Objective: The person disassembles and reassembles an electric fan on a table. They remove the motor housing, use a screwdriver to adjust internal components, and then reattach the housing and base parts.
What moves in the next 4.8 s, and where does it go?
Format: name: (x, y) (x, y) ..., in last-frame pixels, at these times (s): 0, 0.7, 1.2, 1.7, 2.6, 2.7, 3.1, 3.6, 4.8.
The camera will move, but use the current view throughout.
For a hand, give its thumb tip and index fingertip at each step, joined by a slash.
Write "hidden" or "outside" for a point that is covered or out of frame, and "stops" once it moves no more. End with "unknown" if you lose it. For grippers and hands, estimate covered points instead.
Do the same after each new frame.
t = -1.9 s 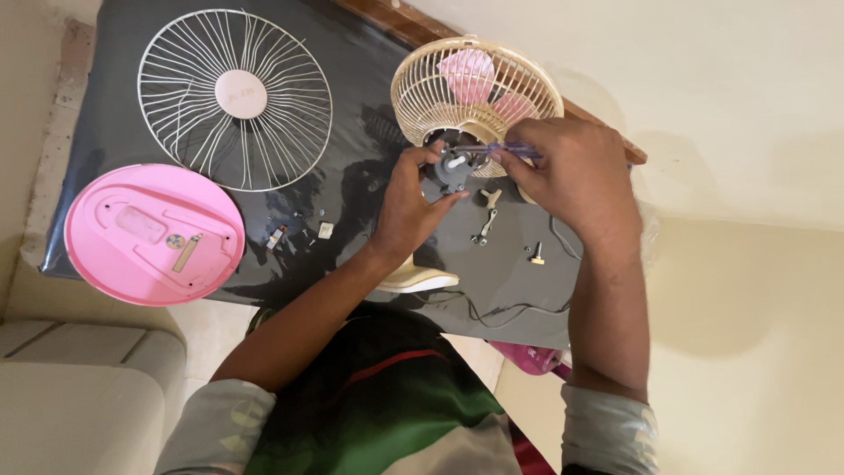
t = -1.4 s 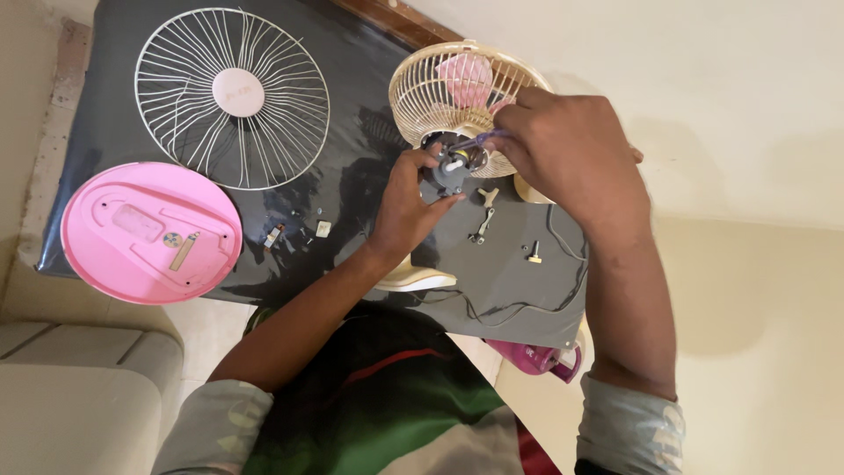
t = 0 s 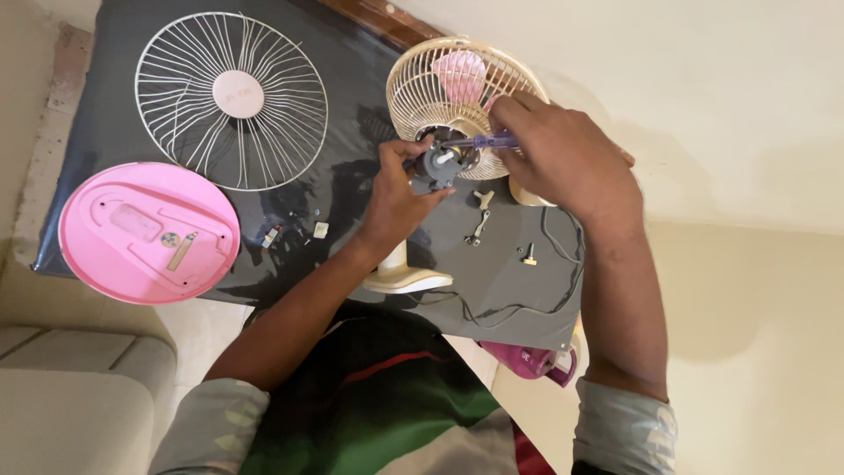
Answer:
fan head with cream grille, pink blades and motor: (459, 116) (466, 120) (468, 123) (470, 123) (490, 120) stops
blue screwdriver: (485, 140) (486, 142) (493, 146) (577, 165) (481, 257) (485, 250) stops
cream fan stand: (396, 261) (396, 261) (396, 261) (396, 261) (396, 261) (396, 261) (417, 259) (442, 277) (453, 264)
left hand: (451, 190)/(417, 150) (455, 194)/(425, 150) (454, 195)/(426, 151) (459, 196)/(452, 152) (492, 191)/(472, 157) (488, 191)/(467, 157) (489, 188)/(467, 156) (489, 183)/(466, 152) (493, 182)/(483, 139)
right hand: (496, 150)/(499, 116) (491, 152)/(508, 147) (492, 153)/(507, 147) (580, 181)/(579, 166) (465, 254)/(481, 241) (462, 244)/(479, 230) (414, 210)/(415, 204) (444, 232)/(446, 211) (461, 205)/(452, 187)

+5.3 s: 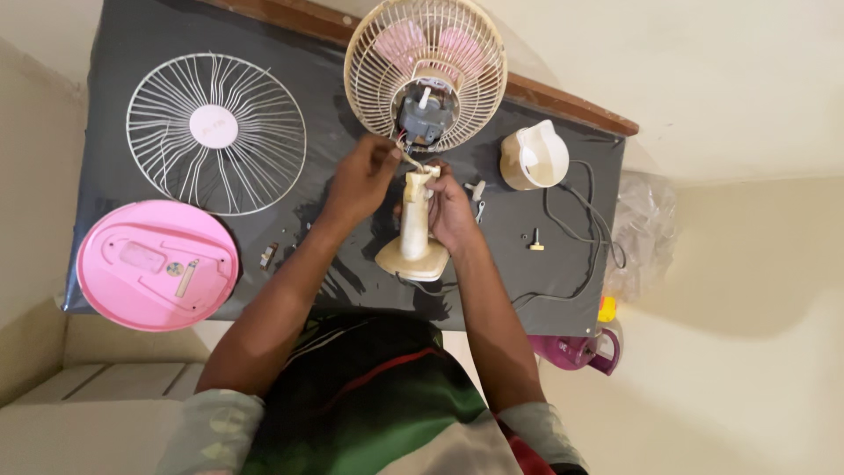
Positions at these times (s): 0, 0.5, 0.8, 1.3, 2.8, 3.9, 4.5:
left hand: (397, 152)/(392, 146) (407, 154)/(402, 161) (412, 152)/(408, 162) (416, 158)/(410, 151) (407, 160)/(411, 156) (416, 179)/(416, 171) (413, 171)/(410, 160)
right hand: (431, 181)/(426, 159) (422, 181)/(422, 175) (419, 180)/(420, 167) (423, 170)/(427, 166) (418, 263)/(415, 251) (410, 257)/(411, 243) (401, 259)/(402, 245)

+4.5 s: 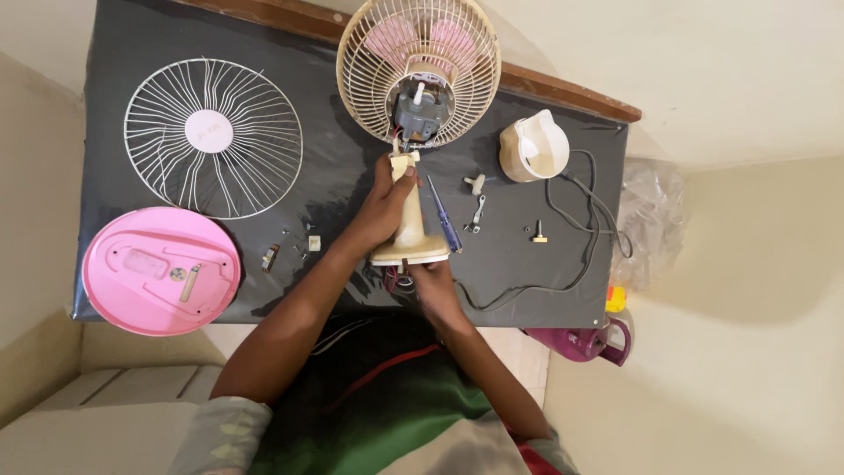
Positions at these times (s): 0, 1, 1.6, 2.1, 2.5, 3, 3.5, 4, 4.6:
cream fan stand: (409, 215) (381, 222) (380, 229) (378, 227) (381, 228) (380, 228) (384, 220) stops
white plastic crank wheel: (475, 183) (475, 183) (475, 183) (475, 183) (475, 183) (491, 182) (524, 199) (487, 210) (460, 195)
left hand: (411, 171)/(408, 159) (394, 179)/(419, 171) (414, 187)/(414, 182) (409, 187)/(404, 182) (410, 191)/(408, 188) (409, 195)/(411, 188) (399, 186)/(370, 145) (479, 222)/(482, 192) (454, 200)/(455, 175)
right hand: (405, 258)/(405, 245) (454, 247)/(452, 242) (518, 200)/(522, 187) (488, 215)/(493, 213) (488, 205)/(494, 198) (477, 190)/(497, 173) (511, 210)/(529, 187) (474, 224)/(488, 193) (477, 231)/(486, 234)

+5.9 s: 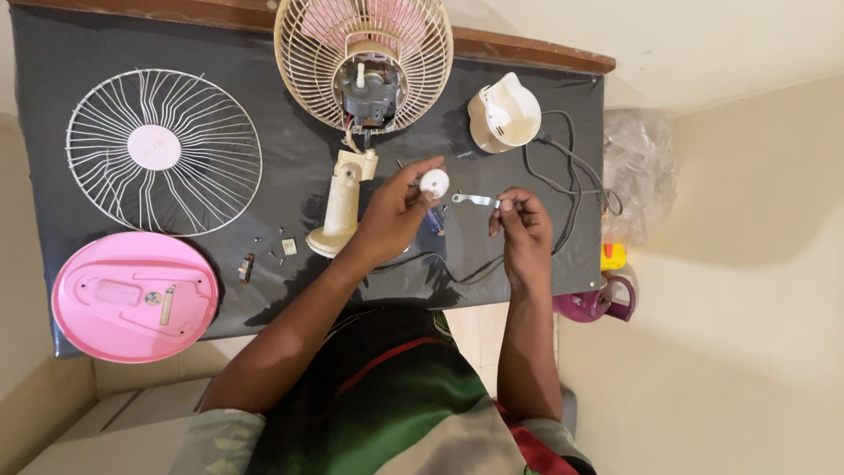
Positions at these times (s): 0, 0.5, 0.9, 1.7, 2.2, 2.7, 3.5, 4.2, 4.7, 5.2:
white plastic crank wheel: (434, 183) (441, 186) (435, 187) (445, 195) (446, 192) (451, 193) (445, 182) (453, 197) (447, 166) (410, 143)
metal link arm: (477, 199) (467, 198) (461, 198) (456, 209) hidden hidden hidden hidden (411, 179) (389, 157)
left hand: (432, 195)/(439, 162) (437, 202)/(435, 158) (437, 202)/(435, 164) (447, 209)/(450, 178) (447, 208)/(447, 178) (452, 213)/(441, 169) (440, 215)/(458, 180) (443, 216)/(432, 153) (383, 185)/(396, 185) (371, 165)/(371, 166)
right hand: (504, 202)/(502, 198) (493, 199)/(492, 196) (487, 200)/(487, 196) (458, 212)/(460, 218) (453, 214)/(453, 211) (451, 209)/(464, 189) (444, 210)/(468, 177) (448, 212)/(452, 197) (431, 179)/(449, 163) (408, 155)/(406, 147)

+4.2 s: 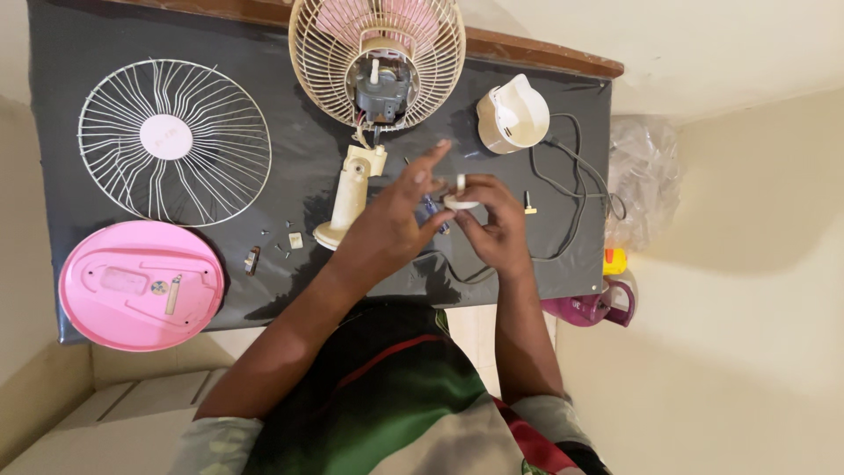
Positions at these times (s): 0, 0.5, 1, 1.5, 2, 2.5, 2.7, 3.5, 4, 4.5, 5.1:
white plastic crank wheel: (460, 198) (454, 166) (418, 141) (442, 138) (437, 144) (433, 137) (433, 137) (400, 143) (408, 143) (395, 143) (413, 137)
metal link arm: hidden (418, 178) (397, 155) (408, 144) (407, 144) (404, 141) (403, 141) hidden hidden (393, 165) (392, 156)
left hand: (450, 217)/(442, 153) (390, 183)/(403, 184) (378, 163)/(378, 164) (376, 169)/(375, 148) (387, 164)/(387, 144) (385, 162)/(382, 149) (385, 162)/(382, 150) (383, 181)/(381, 170) (383, 182)/(355, 158) (380, 185)/(355, 159) (372, 183)/(349, 153)
right hand: (454, 213)/(460, 197) (439, 178)/(458, 164) (416, 154)/(415, 146) (437, 147)/(440, 134) (429, 152)/(435, 138) (426, 146)/(429, 132) (426, 146)/(428, 131) (401, 162)/(400, 145) (407, 157)/(408, 141) (404, 163)/(396, 143) (407, 152)/(412, 137)

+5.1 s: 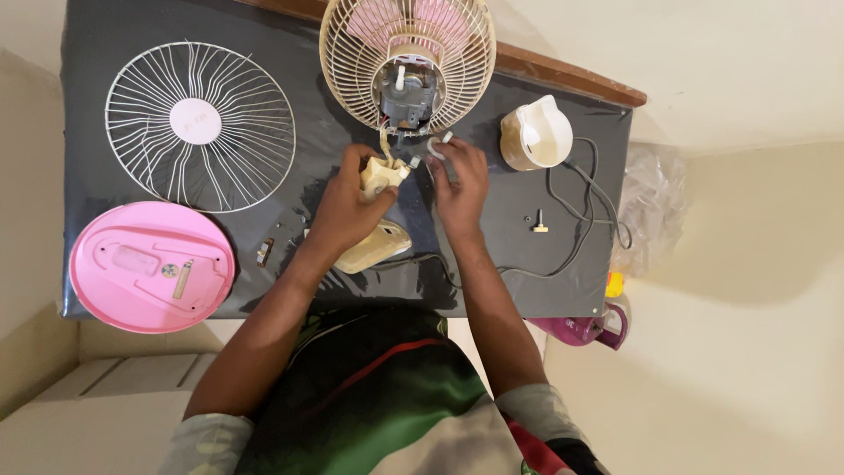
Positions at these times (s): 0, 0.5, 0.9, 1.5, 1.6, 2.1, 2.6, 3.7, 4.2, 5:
cream fan stand: (376, 215) (378, 218) (376, 219) (374, 218) (375, 216) (389, 226) stops
white plastic crank wheel: (438, 146) (439, 146) (440, 144) (428, 138) (429, 137) (454, 180) (459, 206) (438, 210) (442, 213) (464, 231)
metal link arm: (415, 162) (413, 162) (412, 157) (430, 179) (433, 183) (448, 201) hidden (428, 170) (432, 172) (459, 199)
left hand: (394, 189)/(374, 157) (396, 175)/(380, 162) (394, 173)/(380, 159) (387, 164)/(383, 165) (384, 164)/(380, 164) (416, 202)/(420, 167) (451, 215)/(453, 202) (432, 201)/(434, 194) (437, 204)/(439, 197) (459, 226)/(463, 216)
right hand: (431, 160)/(438, 146) (435, 161)/(438, 148) (435, 157)/(437, 142) (426, 157)/(425, 143) (426, 157)/(427, 142) (454, 199)/(455, 178) (451, 217)/(469, 201) (489, 212)/(490, 200) (482, 208)/(484, 201) (470, 237)/(475, 226)

